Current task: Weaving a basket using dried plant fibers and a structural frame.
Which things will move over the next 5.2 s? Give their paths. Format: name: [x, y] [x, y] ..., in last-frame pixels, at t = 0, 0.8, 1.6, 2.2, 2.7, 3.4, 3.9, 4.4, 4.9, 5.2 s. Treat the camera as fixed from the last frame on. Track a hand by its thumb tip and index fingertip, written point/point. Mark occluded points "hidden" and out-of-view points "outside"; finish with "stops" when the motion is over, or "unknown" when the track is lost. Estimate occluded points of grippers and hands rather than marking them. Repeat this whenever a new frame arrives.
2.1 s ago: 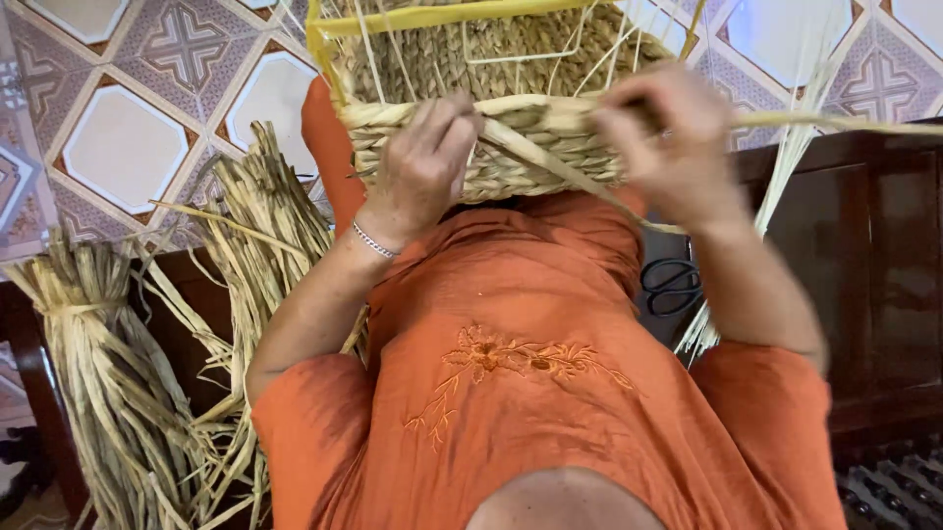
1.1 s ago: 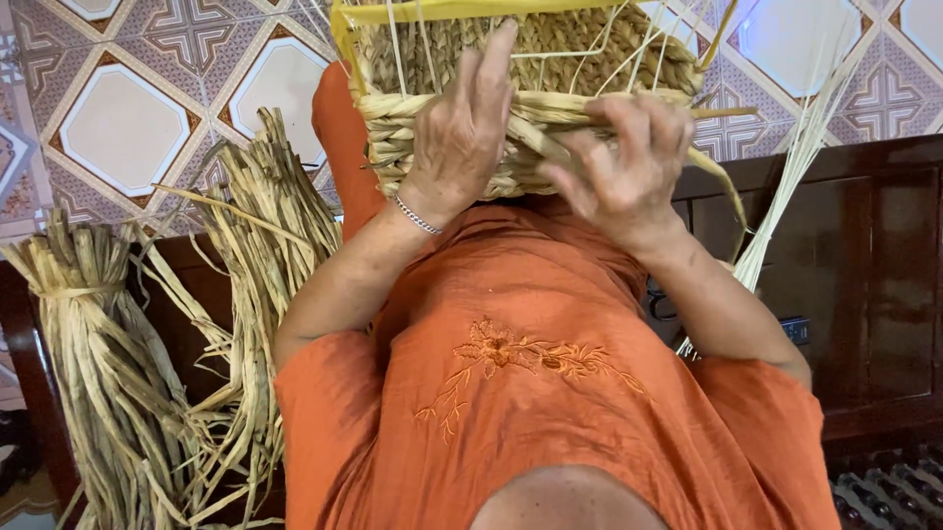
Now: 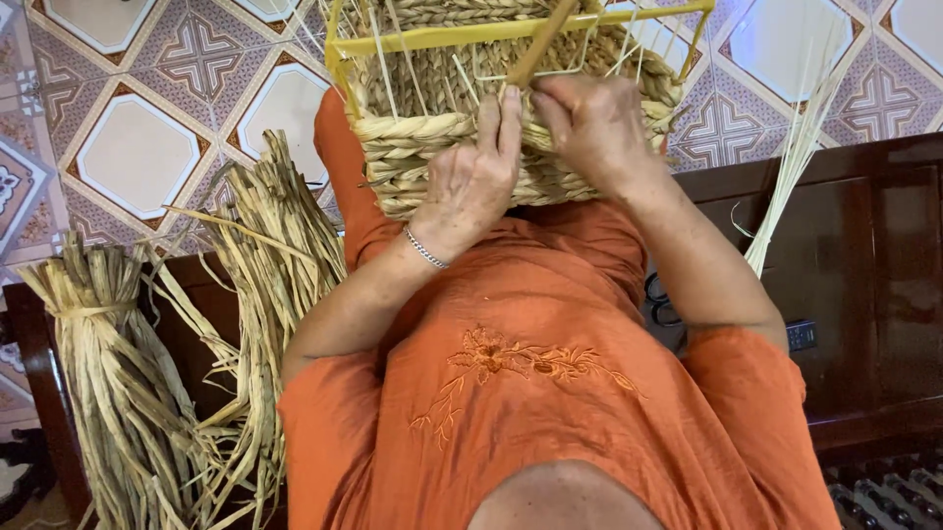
long dried fiber strand: hidden [588, 198] [588, 198] [588, 198] [588, 198] [588, 198] [603, 200] [617, 152] [623, 115] [667, 141]
shorter dried fiber strand: [548, 32] [436, 48] [510, 190] [483, 145] [577, 121] [686, 174] [694, 150] stops
left hand: [495, 129]/[505, 92] [495, 142]/[502, 123] [518, 114]/[512, 96] [505, 124]/[506, 97] [505, 112]/[498, 80] [514, 123]/[510, 126] [521, 99]/[518, 99] [520, 154]/[562, 102] [542, 140]/[547, 108] [536, 144]/[528, 141]
right hand: [540, 96]/[536, 94] [534, 94]/[527, 92] [565, 100]/[564, 102] [564, 134]/[573, 126] [635, 128]/[630, 140] [729, 137]/[706, 171] [627, 185]/[635, 181] [592, 163]/[608, 136] [600, 107]/[612, 102] [552, 120]/[597, 112]

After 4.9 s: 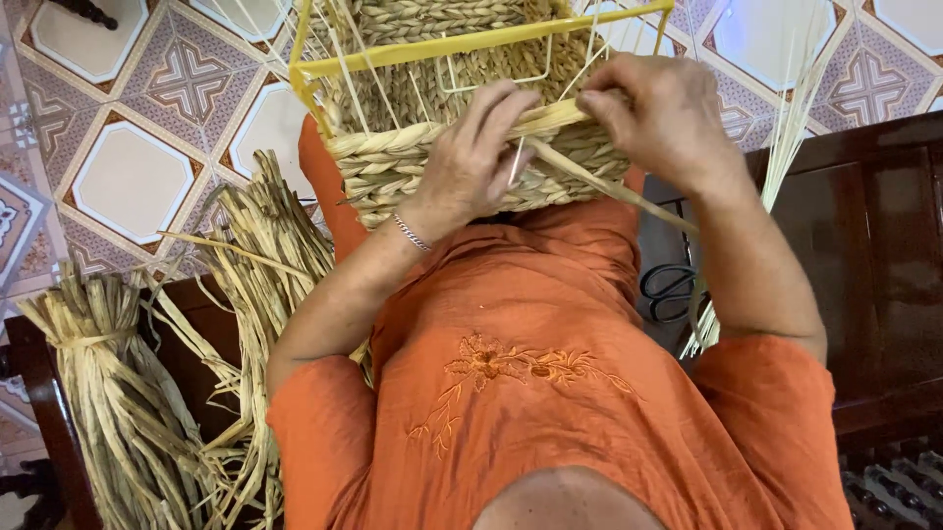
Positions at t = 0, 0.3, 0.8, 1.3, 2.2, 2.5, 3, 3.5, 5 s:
woven basket with yellow frame: [479, 96] [476, 97] [471, 92] [468, 90] [462, 97] [452, 98] stops
long dried fiber strand: [604, 106] [651, 129] [582, 115] [598, 125] [627, 192] [627, 192] [597, 144] [612, 116] [725, 178]
shorter dried fiber strand: [607, 187] [607, 187] [562, 151] [604, 140] [667, 97] [646, 130] [634, 131] hidden [618, 155]
left hand: [527, 136]/[529, 104] [520, 141]/[512, 139] [524, 97]/[528, 75] [536, 92]/[536, 94] [538, 135]/[529, 136] [520, 116]/[510, 121] [518, 88]/[530, 65] [551, 158]/[552, 123] [537, 103]/[550, 86]
right hand: [582, 99]/[594, 93] [536, 115]/[580, 104] [579, 132]/[592, 121] [596, 154]/[613, 133] [575, 104]/[611, 92] [572, 118]/[598, 112] [591, 136]/[598, 127] [577, 111]/[603, 100] [601, 173]/[627, 145]

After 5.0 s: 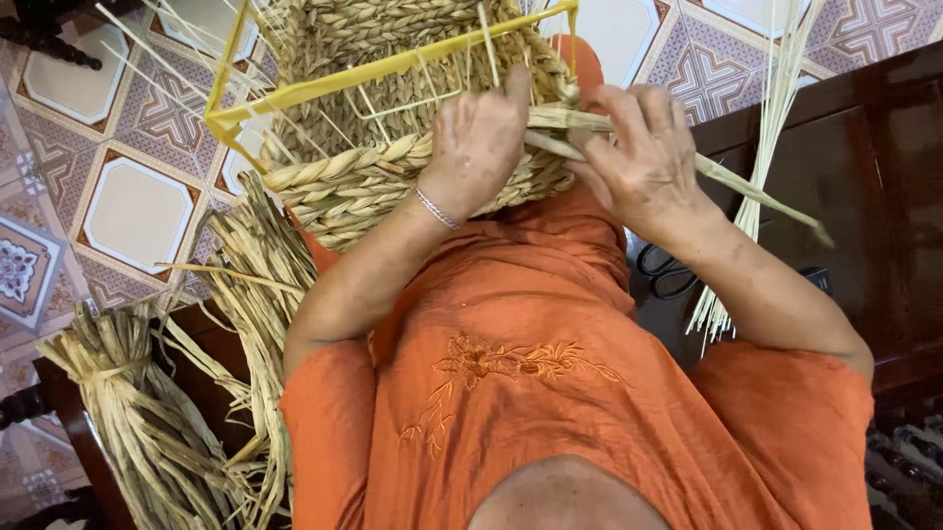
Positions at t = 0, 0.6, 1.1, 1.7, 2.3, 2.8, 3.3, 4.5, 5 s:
long dried fiber strand: [685, 159] [629, 183] [629, 183] [618, 151] [770, 73] [759, 83] [600, 0] [495, 28] [608, 25]
shorter dried fiber strand: [567, 150] [588, 79] [592, 94] [671, 106] stops
left hand: [499, 103]/[509, 84] [541, 115]/[541, 99] [528, 125]/[512, 136] [529, 86]/[549, 49] [531, 108]/[541, 74] [536, 100]/[534, 69] [533, 89]/[539, 54] [510, 52]/[507, 31] [500, 39]/[486, 26]
right hand: [564, 167]/[584, 137] [578, 79]/[589, 72] [558, 98]/[603, 89] [590, 163]/[592, 131] [593, 84]/[604, 69] [601, 101]/[602, 95] [570, 51]/[561, 32] [598, 57]/[596, 51] [697, 13]/[676, 29]

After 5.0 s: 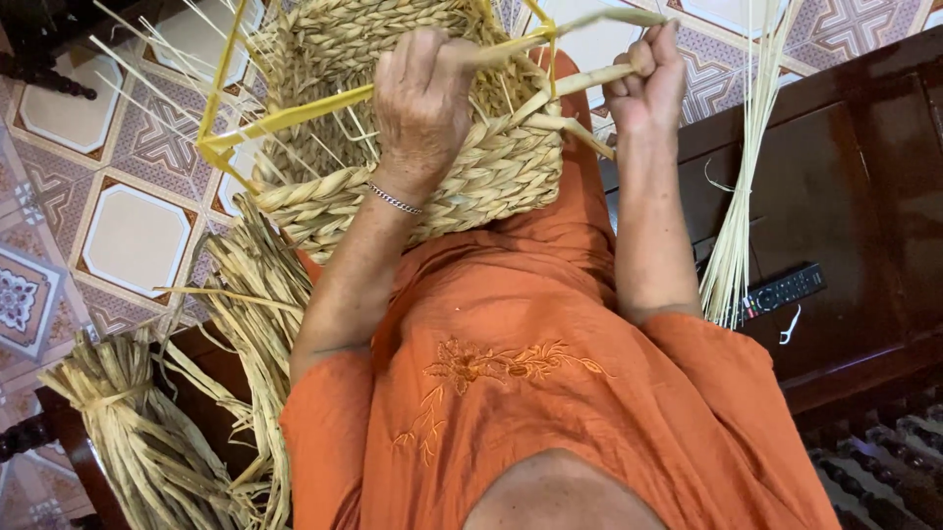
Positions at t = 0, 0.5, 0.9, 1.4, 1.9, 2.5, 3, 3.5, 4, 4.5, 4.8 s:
woven basket with yellow frame: [395, 118] [395, 117] [395, 117] [392, 116] [392, 114] [392, 116] [392, 115] [399, 113] [393, 127] [365, 187] [393, 173]
long dried fiber strand: [589, 37] [669, 77] [720, 188] [534, 241] [372, 210] [530, 300] [505, 300] [509, 296] [494, 319] [488, 349] [450, 343]
shorter dried fiber strand: [578, 130] [578, 130] [578, 130] [578, 130] [660, 83] [595, 38] [533, 49] [548, 33] [529, 120] [379, 210] [411, 185]
left hand: [483, 58]/[468, 47] [478, 58]/[463, 52] [515, 105]/[521, 80] [475, 123]/[516, 133] [485, 142]/[522, 145] [539, 203]/[528, 195] [526, 130]/[539, 85] [535, 90]/[526, 78] [526, 127]/[527, 100] [398, 195]/[390, 195] [187, 263]/[197, 269]
right hand: [679, 19]/[659, 35] [680, 51]/[663, 63] [741, 157]/[676, 200] [560, 182]/[559, 184] [570, 88]/[564, 91] [556, 72]/[561, 62] [562, 69]/[545, 74] [557, 75]/[541, 84] [556, 77]/[573, 65] [513, 119]/[532, 90] [508, 116]/[530, 100]

